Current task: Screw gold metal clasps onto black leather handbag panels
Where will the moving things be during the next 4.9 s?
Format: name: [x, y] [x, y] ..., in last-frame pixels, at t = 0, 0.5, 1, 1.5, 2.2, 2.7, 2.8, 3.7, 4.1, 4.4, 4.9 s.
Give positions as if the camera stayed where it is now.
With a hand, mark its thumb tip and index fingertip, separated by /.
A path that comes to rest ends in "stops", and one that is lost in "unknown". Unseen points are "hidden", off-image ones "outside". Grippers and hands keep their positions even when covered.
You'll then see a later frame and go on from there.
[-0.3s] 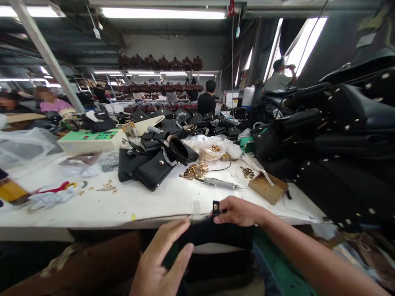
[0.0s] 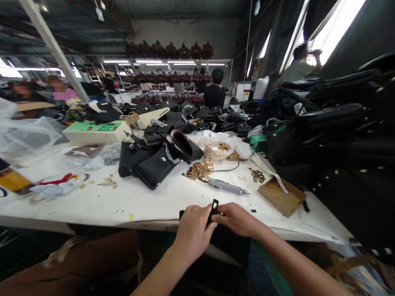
black handbag with slotted flap tab: [219, 247] [224, 243] [221, 243] [221, 250] [218, 256] [219, 254] [220, 253] [219, 258] [220, 257] [215, 250] [215, 250]
gold metal clasp: hidden hidden hidden [203, 178] [213, 184] [210, 185] [210, 183] [208, 199] [211, 196] stops
gold rectangular clasp frame: hidden hidden hidden [201, 179] [211, 191] stops
left hand: [214, 223]/[215, 208] [215, 225]/[213, 230] [212, 223]/[211, 229] [210, 213]/[213, 222] [214, 210]/[217, 217] [213, 211]/[215, 218] [213, 211]/[215, 218] [213, 211]/[214, 215] [213, 212]/[215, 215] [211, 205]/[213, 211] [209, 198]/[211, 198]
right hand: [213, 219]/[213, 224] [198, 181]/[198, 179] [193, 179]/[195, 178] [206, 180]/[206, 182] [215, 184]/[214, 186] [214, 187]/[211, 185] [214, 186]/[211, 184] [211, 193]/[212, 197] [217, 188]/[217, 192] [218, 187]/[218, 192] [216, 189]/[215, 191]

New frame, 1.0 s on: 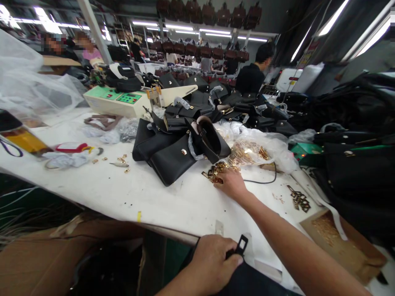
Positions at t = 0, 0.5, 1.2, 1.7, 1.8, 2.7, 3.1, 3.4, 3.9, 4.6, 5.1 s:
black handbag with slotted flap tab: [244, 281] outside outside outside outside outside outside [233, 289] stops
gold metal clasp: hidden [234, 191] [248, 203] [246, 206] [246, 203] [242, 227] [244, 221] [245, 221] [245, 219] [253, 228] [244, 224]
gold rectangular clasp frame: hidden [228, 187] [238, 205] stops
left hand: [240, 259]/[236, 264] [242, 247]/[242, 259] [248, 246]/[248, 253] [245, 244]/[245, 252] [244, 243]/[244, 251] [244, 243]/[243, 246] [244, 246]/[245, 249] [244, 236]/[242, 241] [242, 225]/[242, 222] [246, 234]/[251, 231] [245, 228]/[243, 225]
right hand: [216, 183]/[217, 181] [240, 196]/[237, 197] [252, 205]/[248, 205] [252, 212]/[247, 207] [252, 209]/[247, 204] [249, 222]/[245, 223] [258, 216]/[252, 217] [260, 215]/[254, 217] [258, 220]/[251, 216] [266, 226]/[256, 224] [254, 228]/[250, 234]

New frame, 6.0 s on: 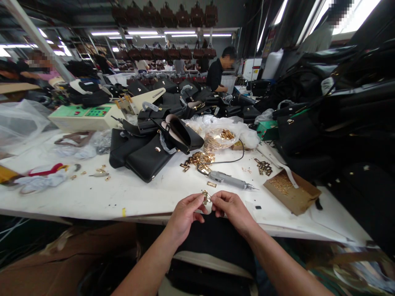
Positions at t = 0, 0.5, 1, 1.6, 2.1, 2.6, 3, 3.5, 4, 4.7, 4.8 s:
gold metal clasp: [206, 197] [196, 193] stops
grey electric screwdriver: [229, 180] [229, 180] [227, 177] [208, 161] [214, 164] [217, 162] [212, 165] stops
left hand: [204, 197]/[207, 198] [202, 196]/[203, 193] [198, 195]/[200, 188] [198, 195]/[198, 195] stops
right hand: [211, 197]/[212, 205] [214, 196]/[212, 199] [229, 182]/[229, 178] [206, 162]/[210, 164] [218, 156]/[208, 166] [213, 160]/[208, 162] [197, 167]/[201, 168] [195, 169]/[200, 169] stops

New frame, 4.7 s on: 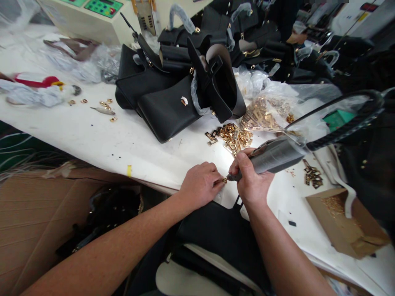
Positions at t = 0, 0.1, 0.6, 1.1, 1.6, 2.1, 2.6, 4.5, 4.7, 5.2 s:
gold clasp backing plate: hidden hidden hidden hidden hidden hidden hidden hidden [255, 191] [301, 157]
grey electric screwdriver: [270, 157] [271, 158] [268, 159] [270, 161] [278, 161] [309, 157] [297, 162] [266, 171] stops
left hand: [224, 183]/[222, 183] [224, 183]/[222, 183] [224, 183]/[220, 183] [225, 183]/[220, 184] [224, 182]/[221, 183] [223, 181]/[221, 182] [222, 182]/[221, 184] [238, 201]/[237, 192] [230, 196]/[239, 187] [226, 201]/[232, 199]
right hand: [240, 153]/[241, 157] [241, 153]/[243, 157] [234, 156]/[238, 165] [235, 158]/[240, 168] [243, 157]/[246, 163] [288, 147]/[281, 150] [282, 160]/[276, 160] unknown

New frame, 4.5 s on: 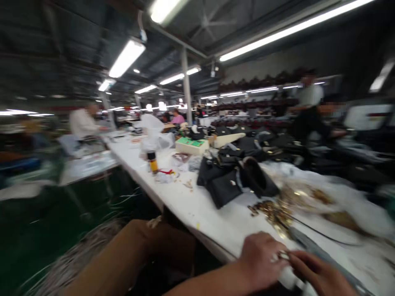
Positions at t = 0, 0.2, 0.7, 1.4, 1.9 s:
gold metal clasp: [279, 257] [271, 253] [271, 250] stops
gold clasp backing plate: hidden [296, 249] [343, 232] hidden hidden
left hand: [289, 265]/[286, 256] [279, 256]/[284, 247] [278, 266]/[283, 263] [281, 278]/[282, 276] [279, 289]/[280, 287]

